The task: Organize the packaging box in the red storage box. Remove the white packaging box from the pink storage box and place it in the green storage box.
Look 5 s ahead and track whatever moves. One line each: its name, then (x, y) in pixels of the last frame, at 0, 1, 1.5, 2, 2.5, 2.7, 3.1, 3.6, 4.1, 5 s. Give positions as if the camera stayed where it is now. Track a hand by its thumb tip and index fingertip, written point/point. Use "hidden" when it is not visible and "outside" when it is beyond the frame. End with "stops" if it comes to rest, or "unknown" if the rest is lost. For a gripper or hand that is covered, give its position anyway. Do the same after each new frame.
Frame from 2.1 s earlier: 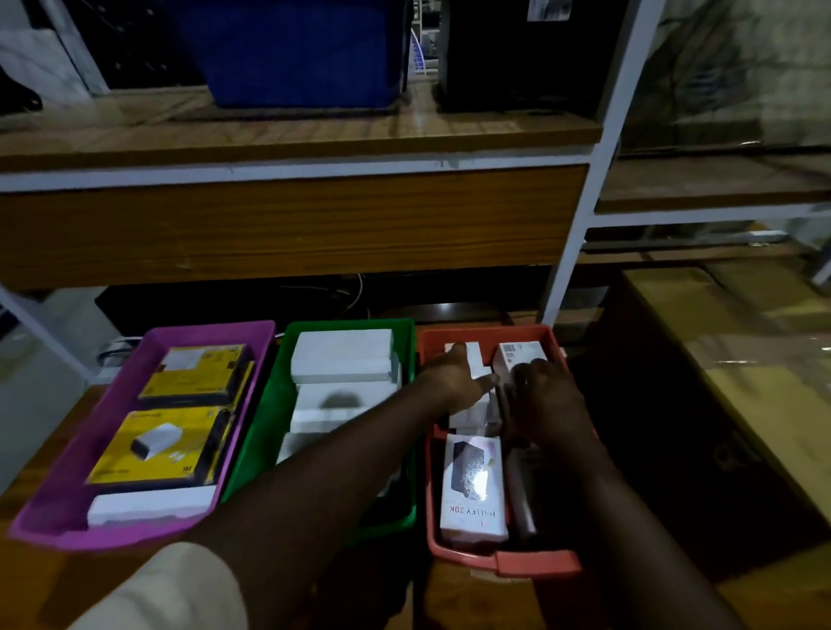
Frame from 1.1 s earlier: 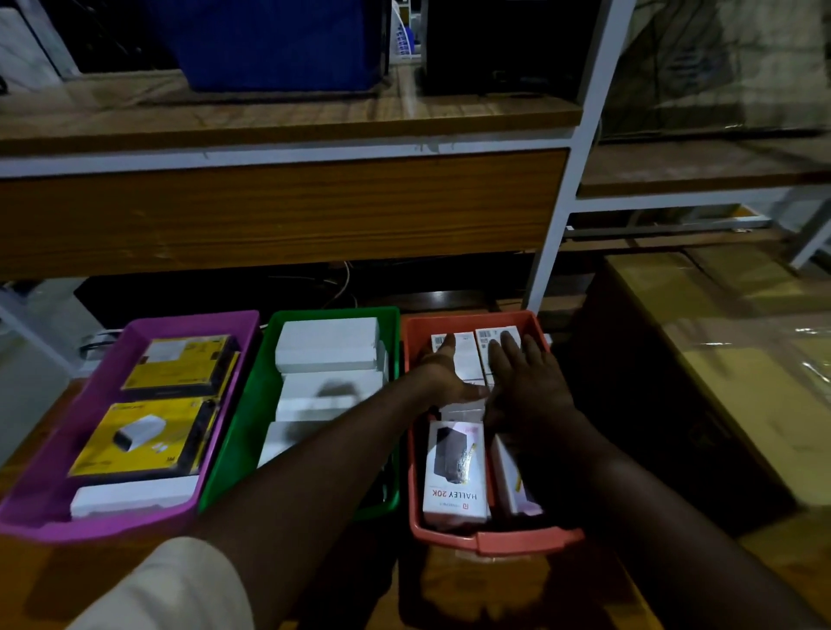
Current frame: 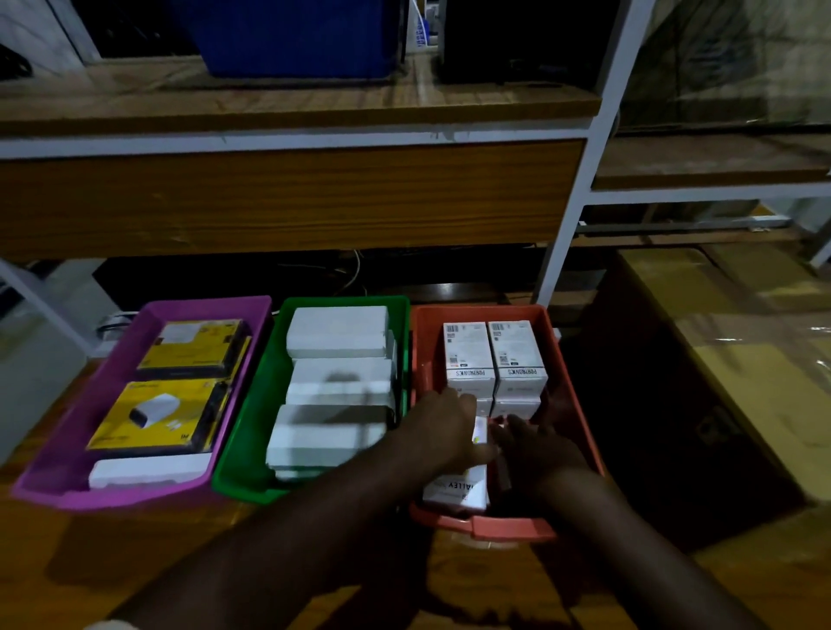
white Halley 20K product box: (462, 470) (444, 471) (472, 468) (467, 466) hidden hidden hidden hidden (462, 450) (479, 445)
white Halley 20K product box: (510, 465) (491, 450) (527, 428) (514, 433) (476, 431) (474, 435) (486, 427) (490, 430) (496, 416) (527, 408)
left hand: (497, 446)/(467, 407) (451, 420)/(462, 397) (454, 498)/(454, 462) (470, 480)/(484, 442) (474, 408)/(471, 405) (480, 435)/(468, 401) (496, 490)/(477, 368) (484, 470)/(486, 389) (459, 425)/(480, 358) (482, 429)/(490, 365)
right hand: (508, 469)/(493, 419) (468, 460)/(483, 414) (520, 430)/(541, 371) (502, 440)/(529, 395) (453, 459)/(475, 401) (470, 485)/(474, 395) (500, 474)/(512, 386) (500, 481)/(499, 386) (496, 459)/(501, 409) (507, 430)/(523, 403)

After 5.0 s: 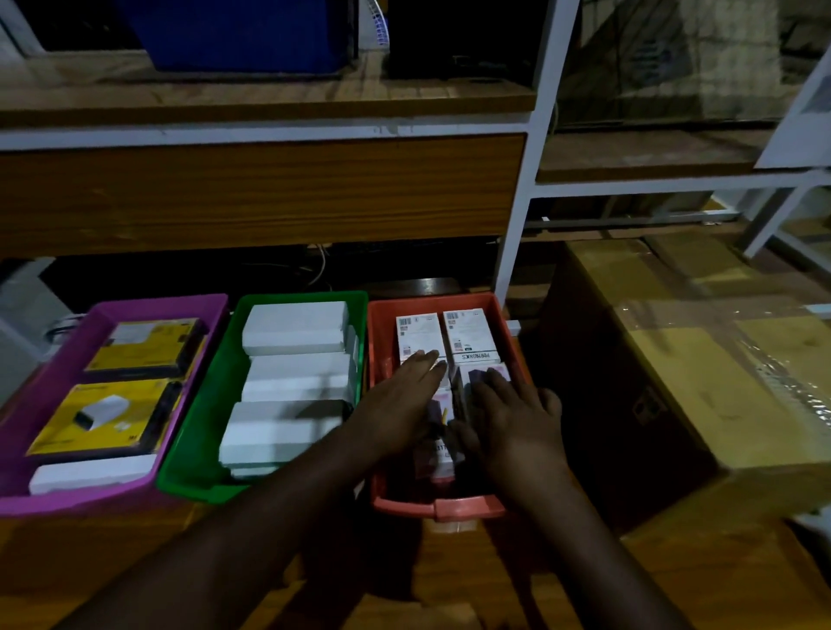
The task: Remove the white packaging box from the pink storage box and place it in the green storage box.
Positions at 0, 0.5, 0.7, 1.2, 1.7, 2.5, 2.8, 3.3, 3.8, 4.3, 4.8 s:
plain white packaging box: (93, 474) (93, 474) (93, 474) (130, 470) (131, 468) (194, 397) (276, 382) (295, 369) stops
left hand: (435, 418)/(443, 355) (284, 415)/(295, 386) (159, 441)/(174, 417) (66, 493)/(84, 449) (67, 472)/(74, 441) (118, 453)/(137, 355) (225, 414)/(240, 343) (260, 396)/(268, 336) (262, 397)/(270, 334) (254, 459)/(269, 363) (253, 427)/(262, 367)
right hand: (456, 417)/(473, 391) (318, 388)/(311, 392) (177, 407)/(169, 409) (97, 479)/(129, 447) (137, 445)/(140, 421) (218, 375)/(234, 356) (276, 418)/(297, 343) (309, 396)/(325, 340) (308, 396)/(316, 340) (299, 471)/(295, 414) (261, 430)/(262, 397)

